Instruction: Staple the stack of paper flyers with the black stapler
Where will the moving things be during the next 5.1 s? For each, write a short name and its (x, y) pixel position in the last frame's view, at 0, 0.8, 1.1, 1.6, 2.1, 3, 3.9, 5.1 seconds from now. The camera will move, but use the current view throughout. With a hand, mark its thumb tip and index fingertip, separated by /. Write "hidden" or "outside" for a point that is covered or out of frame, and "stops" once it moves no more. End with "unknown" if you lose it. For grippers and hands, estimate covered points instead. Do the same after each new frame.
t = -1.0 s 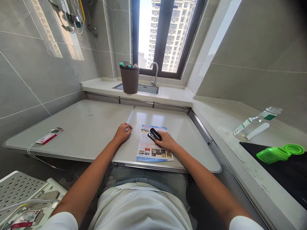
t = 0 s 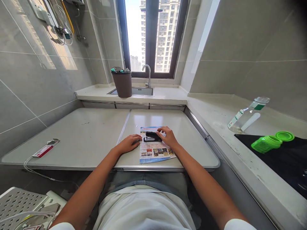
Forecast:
left hand: (140, 143)/(143, 142) (141, 146)/(146, 143) (141, 145)/(146, 143) (141, 145)/(146, 142) (141, 145)/(145, 142) (137, 136)/(139, 135) (138, 140)/(139, 138) (141, 142)/(139, 133)
right hand: (156, 132)/(156, 133) (162, 131)/(166, 138) (164, 132)/(169, 136) (163, 133)/(168, 135) (158, 131)/(159, 134) (155, 137)/(148, 136) (154, 136)/(155, 134) (151, 146)/(145, 141)

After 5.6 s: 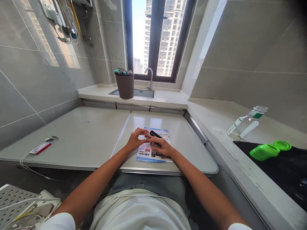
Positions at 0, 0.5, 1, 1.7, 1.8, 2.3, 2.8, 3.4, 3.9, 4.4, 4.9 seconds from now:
left hand: (151, 140)/(149, 133) (139, 128)/(140, 125) (135, 131)/(140, 129) (134, 131)/(138, 130) (134, 131)/(139, 130) (139, 130)/(141, 129) (142, 133)/(146, 134) (141, 133)/(145, 135) (142, 133)/(145, 134) (144, 136)/(148, 134) (144, 137)/(146, 136)
right hand: (152, 148)/(146, 139) (168, 130)/(165, 128) (173, 132)/(173, 126) (170, 130)/(170, 128) (170, 130)/(170, 129) (161, 133)/(158, 130) (156, 142)/(153, 133) stops

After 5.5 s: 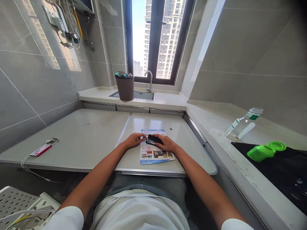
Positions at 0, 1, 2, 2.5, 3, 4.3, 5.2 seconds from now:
black stapler: (154, 140) (155, 140) (155, 140) (159, 135) (173, 131) (166, 132) (165, 133)
right hand: (156, 144)/(152, 135) (156, 143)/(152, 135) (155, 143)/(152, 136) (158, 136)/(156, 131) (173, 131)/(174, 127) (169, 134)/(162, 128) (168, 136)/(160, 131)

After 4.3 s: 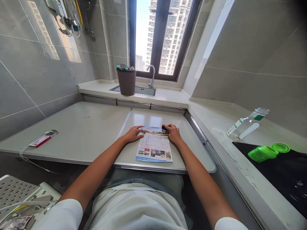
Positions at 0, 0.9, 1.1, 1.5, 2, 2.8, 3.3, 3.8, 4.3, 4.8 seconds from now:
black stapler: (166, 129) (165, 130) (165, 128) (172, 127) (154, 132) (171, 134) (173, 135) (173, 135) (173, 135) (168, 135)
stack of paper flyers: (154, 144) (154, 144) (154, 144) (154, 144) (154, 144) (173, 145) (172, 144) (172, 144) (172, 144) (170, 145)
left hand: (143, 136)/(145, 133) (143, 136)/(145, 133) (143, 136)/(145, 133) (143, 135)/(145, 133) (139, 132)/(143, 130) stops
right hand: (170, 131)/(162, 125) (168, 133)/(160, 127) (169, 134)/(165, 124) (175, 130)/(174, 127) (156, 135)/(158, 132) (172, 139)/(170, 134) (186, 123)/(183, 130) (181, 127)/(179, 132) (180, 128)/(178, 125) (170, 131)/(167, 128)

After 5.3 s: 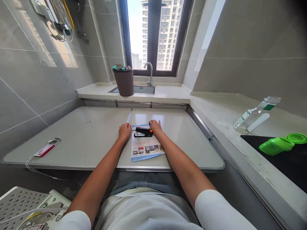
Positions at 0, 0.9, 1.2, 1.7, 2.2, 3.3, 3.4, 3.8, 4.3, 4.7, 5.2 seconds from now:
black stapler: (143, 132) (137, 126) (137, 126) (137, 126) (137, 126) (150, 122) (151, 122) (151, 123) (171, 114) (168, 118) (166, 118)
stack of paper flyers: (146, 142) (139, 133) (139, 133) (139, 133) (139, 133) (139, 133) (139, 133) (139, 133) (156, 132) stops
left hand: (129, 125)/(130, 127) (129, 129)/(128, 122) (128, 123)/(129, 121) (127, 124)/(129, 123) (127, 127)/(131, 126) (142, 134)/(146, 133) (142, 134)/(146, 133) (142, 133)/(145, 134) (151, 126)/(152, 125) (152, 128)/(154, 126) (153, 130)/(155, 128)
right hand: (152, 128)/(148, 123) (152, 126)/(149, 125) (154, 131)/(152, 131) (151, 144)/(145, 141) (159, 141)/(153, 141) (154, 137)/(150, 129) (154, 137)/(150, 129) (153, 135)/(149, 130) (172, 121)/(172, 118) (172, 125)/(170, 122) (166, 124)/(164, 121)

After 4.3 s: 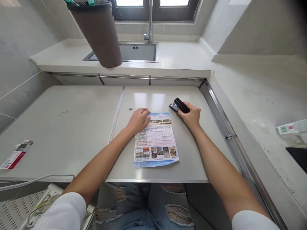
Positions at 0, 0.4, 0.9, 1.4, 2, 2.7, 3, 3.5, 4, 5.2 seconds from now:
black stapler: (180, 107) (175, 113) (172, 116) (166, 116) (164, 117) (162, 118) (163, 117) (165, 115) (178, 109) (160, 121)
left hand: (148, 118)/(150, 114) (151, 119)/(153, 116) (152, 122)/(154, 119) (152, 123)/(155, 119) (152, 122)/(154, 120) (153, 122)/(155, 120) (152, 122)/(154, 120) (153, 123)/(155, 120) (152, 124)/(154, 120) (153, 124)/(152, 121)
right hand: (179, 109)/(179, 105) (177, 115)/(175, 110) (170, 115)/(167, 110) (168, 115)/(165, 111) (167, 115)/(164, 112) (167, 116)/(163, 115) (167, 117)/(164, 116) (169, 114)/(165, 109) (182, 110)/(182, 106) (159, 124)/(157, 117)

